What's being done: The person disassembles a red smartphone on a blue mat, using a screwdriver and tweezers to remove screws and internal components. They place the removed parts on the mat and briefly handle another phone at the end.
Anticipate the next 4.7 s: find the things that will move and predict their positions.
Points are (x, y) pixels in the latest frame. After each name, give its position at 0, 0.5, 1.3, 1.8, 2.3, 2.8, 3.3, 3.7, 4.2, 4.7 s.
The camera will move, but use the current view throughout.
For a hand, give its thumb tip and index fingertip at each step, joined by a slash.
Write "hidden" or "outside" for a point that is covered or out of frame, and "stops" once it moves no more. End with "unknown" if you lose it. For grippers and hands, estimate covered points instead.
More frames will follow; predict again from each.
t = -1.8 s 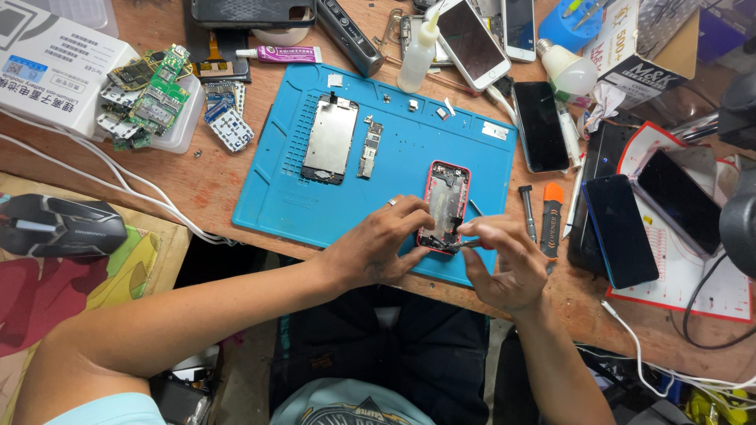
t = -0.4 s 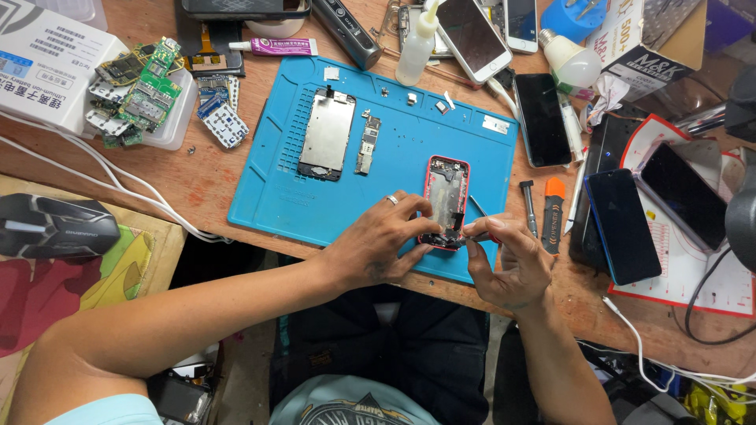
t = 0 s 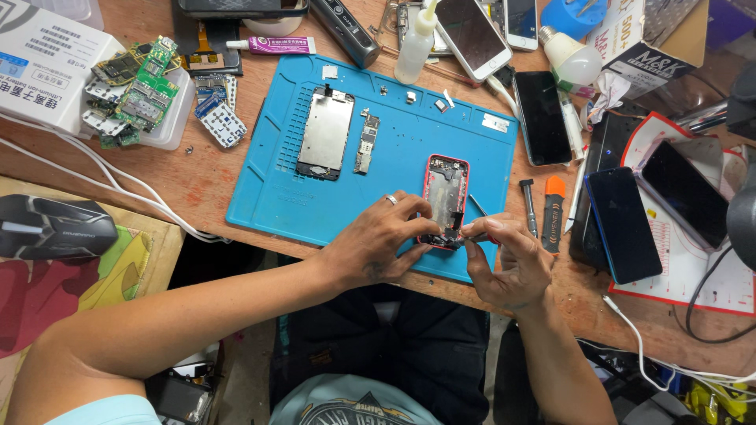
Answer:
silver screwdriver with red cap: hidden (478, 236) (477, 239) (482, 238) (485, 240) (499, 234) (512, 221) (505, 221) (503, 222) (520, 218)
left hand: (429, 255)/(437, 233) (429, 254)/(441, 235) (429, 253)/(443, 238) (428, 254)/(445, 237) (428, 255)/(446, 235) (432, 251)/(440, 222) (440, 258)/(437, 233) (441, 254)/(436, 242) (438, 251)/(436, 241) (405, 168)/(400, 164)
right hand: (469, 241)/(490, 218) (469, 240)/(490, 216) (463, 250)/(484, 224) (469, 246)/(489, 223) (473, 250)/(493, 227) (500, 239)/(532, 212) (521, 221)/(556, 191) (520, 223)/(552, 188) (519, 223)/(549, 191) (536, 218)/(571, 188)

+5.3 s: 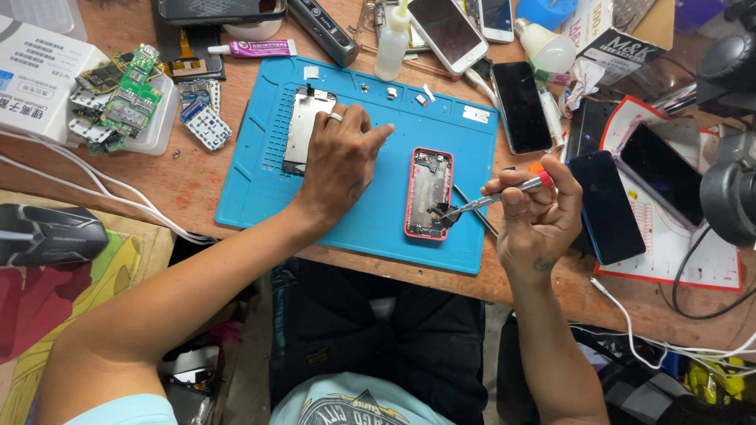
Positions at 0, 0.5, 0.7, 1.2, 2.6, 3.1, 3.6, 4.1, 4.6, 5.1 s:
silver screwdriver with red cap: (497, 197) (499, 193) (498, 192) (477, 208) (466, 217) (467, 217) (479, 203) (488, 195) (495, 177) (498, 174)
small black speaker module: (449, 217) (449, 217) (444, 227) (439, 211) (444, 218) (441, 214) (425, 189) (382, 200) (381, 204) (383, 197)
left hand: (380, 140)/(389, 127) (438, 249)/(451, 214) (432, 238)/(442, 221) (425, 222)/(427, 205) (429, 233)/(423, 223) (427, 235)/(422, 223) (410, 200)/(408, 187) (377, 201)/(373, 191) (386, 216)/(383, 205) (382, 207)/(378, 198)
right hand: (512, 194)/(545, 160) (513, 187)/(535, 150) (522, 178)/(540, 145) (457, 223)/(449, 208) (446, 235)/(460, 242) (440, 232)/(458, 238) (446, 216)/(448, 199) (459, 191)/(463, 181) (496, 182)/(493, 151) (502, 182)/(496, 153)

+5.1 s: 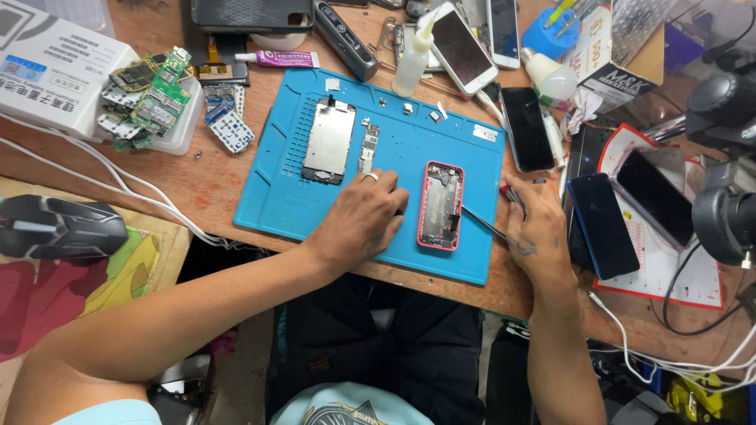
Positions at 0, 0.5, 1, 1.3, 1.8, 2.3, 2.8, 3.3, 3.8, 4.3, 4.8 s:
small black speaker module: (399, 210) (402, 203) (406, 197) (409, 184) (407, 166) stops
left hand: (399, 219)/(396, 210) (400, 216)/(392, 204) (400, 209)/(401, 190) (402, 192)/(393, 186) (401, 177)/(396, 169) (400, 174)/(395, 163) (392, 173)/(390, 170) (397, 173)/(395, 163) (434, 259)/(435, 225) stops
right hand: (514, 202)/(510, 174) (450, 239)/(454, 215) (445, 237)/(452, 220) (446, 236)/(454, 220) (451, 238)/(459, 220) (450, 238)/(458, 222) (450, 239)/(458, 222) (450, 240)/(458, 222) (451, 236)/(453, 223) stops

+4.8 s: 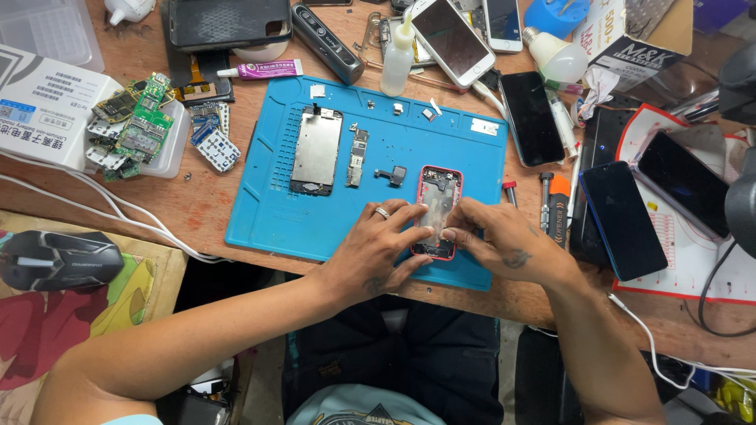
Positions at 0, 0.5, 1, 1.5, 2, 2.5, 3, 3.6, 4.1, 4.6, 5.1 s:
left hand: (429, 264)/(427, 234) (427, 262)/(426, 234) (427, 260)/(427, 232) (428, 261)/(427, 232) (427, 262)/(427, 234) (427, 262)/(427, 236) (426, 264)/(427, 237) (428, 265)/(418, 245) stops
right hand: (446, 236)/(454, 227) (445, 234)/(452, 229) (445, 238)/(452, 229) (442, 247)/(445, 227) (439, 247)/(447, 223) (442, 249)/(444, 232) (444, 249)/(441, 223) (444, 252)/(438, 226) (442, 253)/(439, 230) stops

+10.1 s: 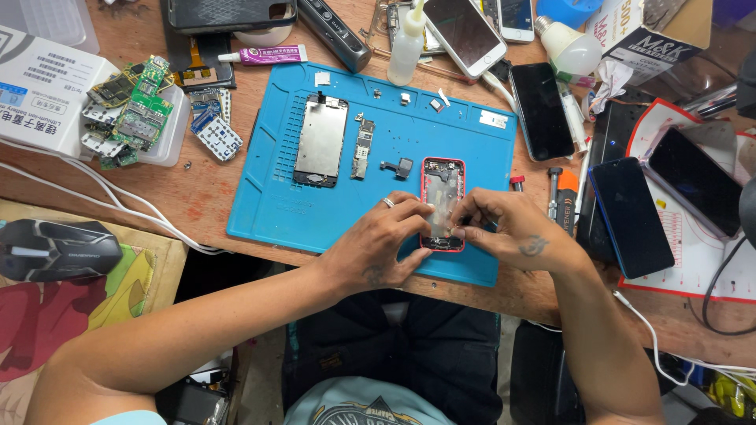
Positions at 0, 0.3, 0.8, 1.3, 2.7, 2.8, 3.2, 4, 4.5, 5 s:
red phone housing: (443, 204) (444, 205) (450, 217) stops
black charging port flex cable: (445, 240) (446, 239) (451, 237) (438, 230) (415, 197) (414, 194) stops
left hand: (427, 256)/(426, 236) (427, 256)/(429, 230) (435, 265)/(440, 215) (427, 249)/(430, 227) (403, 211)/(402, 193) (402, 209)/(401, 194) (401, 198)/(401, 189) (402, 200)/(402, 178) (398, 194)/(402, 180) (394, 192)/(400, 188)
right hand: (456, 236)/(455, 226) (459, 232)/(457, 220) (464, 230)/(465, 209) (447, 228)/(452, 210) (453, 212)/(456, 191) (453, 212)/(456, 191) (452, 213)/(455, 192) stops

